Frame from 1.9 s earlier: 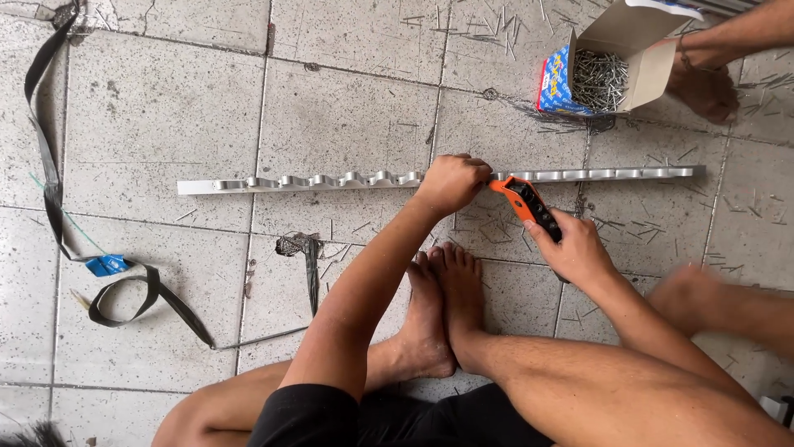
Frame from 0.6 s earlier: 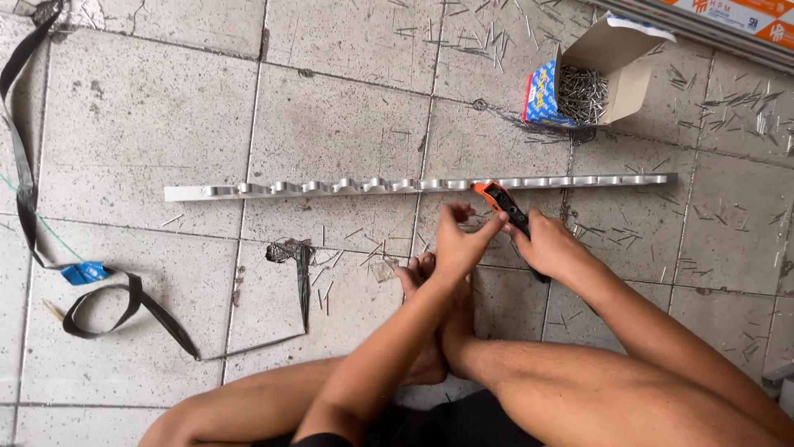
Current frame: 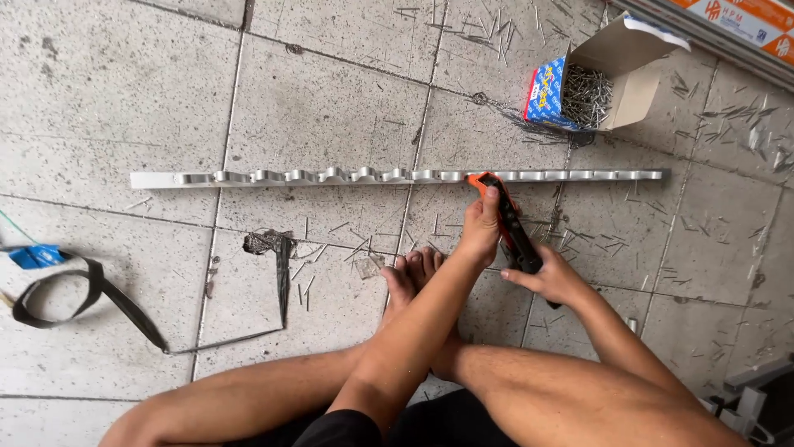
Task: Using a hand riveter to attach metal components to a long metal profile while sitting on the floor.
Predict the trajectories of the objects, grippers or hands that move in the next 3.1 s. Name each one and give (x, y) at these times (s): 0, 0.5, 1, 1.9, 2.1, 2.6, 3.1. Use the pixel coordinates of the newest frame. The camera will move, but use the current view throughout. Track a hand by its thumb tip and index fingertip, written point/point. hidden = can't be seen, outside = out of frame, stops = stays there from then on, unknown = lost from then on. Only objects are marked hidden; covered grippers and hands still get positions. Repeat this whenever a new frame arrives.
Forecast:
right hand: (505, 275)/(517, 267) (543, 273)/(549, 273) (512, 288)/(530, 292) (544, 307)/(556, 306) (517, 287)/(532, 287) (541, 311)/(559, 316) (516, 284)/(532, 295)

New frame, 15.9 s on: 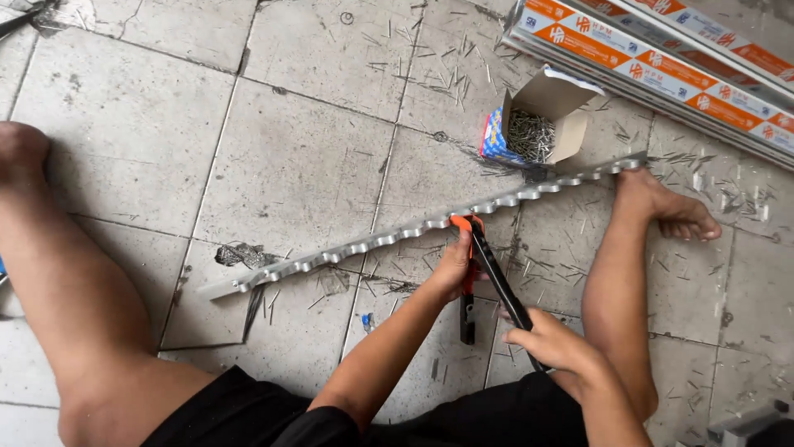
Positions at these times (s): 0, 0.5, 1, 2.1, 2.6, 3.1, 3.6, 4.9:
orange and black hand riveter: (484, 273) (474, 274) (477, 280) (442, 329) (501, 378) (498, 385) (496, 392) (419, 390)
long aluminium profile with wavy strip: (434, 225) (434, 225) (434, 225) (446, 201) (465, 182) (488, 193) (477, 207) (477, 207)
left hand: (465, 233)/(484, 256) (457, 236)/(480, 258) (462, 248)/(485, 268) (411, 295)/(390, 255) (377, 224)/(369, 210) (401, 219)/(397, 205) (443, 294)/(432, 250) (428, 404)/(424, 372)
right hand: (503, 342)/(501, 332) (603, 209)/(696, 220) (616, 253)/(696, 249) (651, 193)/(732, 221) (725, 228)/(734, 257) (560, 284)/(586, 296) (496, 283)/(564, 270) (527, 175)/(528, 180)

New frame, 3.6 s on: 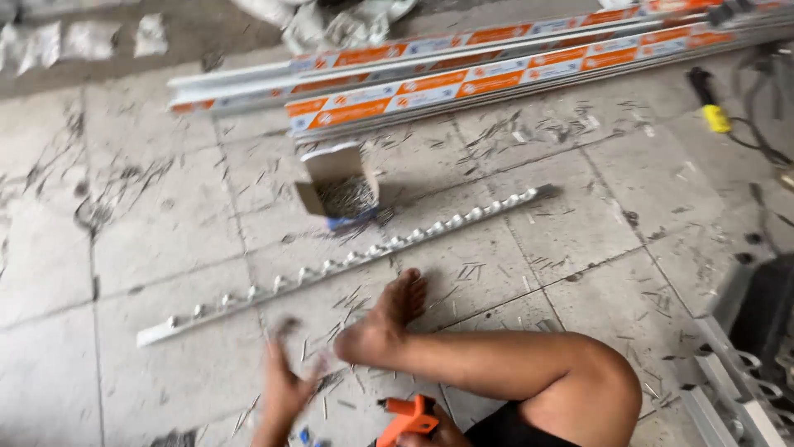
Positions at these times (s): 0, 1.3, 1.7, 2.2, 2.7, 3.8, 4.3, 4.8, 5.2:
orange and black hand riveter: (407, 425) outside outside outside outside outside outside outside outside
left hand: (328, 364)/(291, 333) outside outside outside outside outside outside outside outside
right hand: (351, 325)/(406, 278) (320, 228)/(321, 231) outside outside (371, 446)/outside outside outside outside outside

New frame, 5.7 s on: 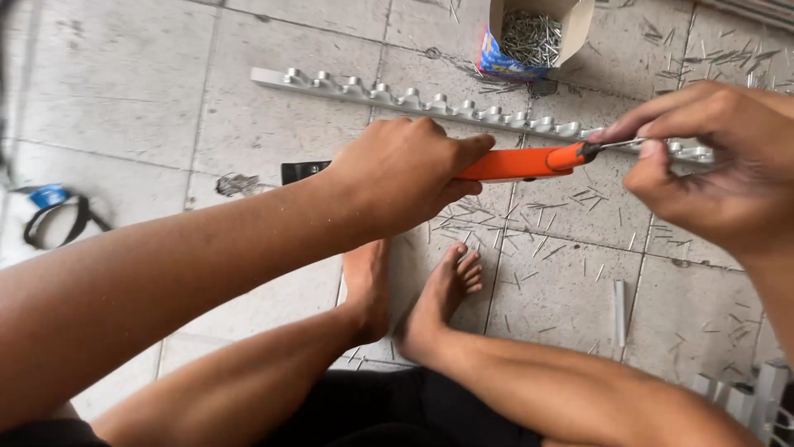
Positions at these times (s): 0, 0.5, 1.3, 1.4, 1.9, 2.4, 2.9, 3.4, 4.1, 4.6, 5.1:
orange and black hand riveter: (486, 165) (522, 91) (762, 40) (720, 86) (553, 133) (568, 136) (573, 159) (622, 175) (602, 149) (595, 185) (549, 208)
small metal rivet: (623, 144) (637, 61) hidden hidden hidden (654, 122) (658, 155) hidden hidden hidden hidden
left hand: (466, 191)/(475, 155) (507, 107)/(524, 73) (785, 25)/outside (708, 62)/(756, 14) (538, 142)/(557, 131) (552, 144)/(570, 132) (556, 165)/(575, 156) (612, 161)/(634, 140) (589, 127)/(609, 101) (587, 147)/(607, 138) (516, 203)/(527, 187)
right hand: (639, 154)/(648, 148) (630, 58)/(642, 54) (587, 137)/(626, 116) (584, 138)/(609, 118) (699, 117)/(681, 117) (672, 115)/(655, 122) (667, 148)/(651, 153) (535, 216)/(563, 194) (525, 218)/(534, 196) (501, 243)/(503, 227) (524, 240)/(525, 256)

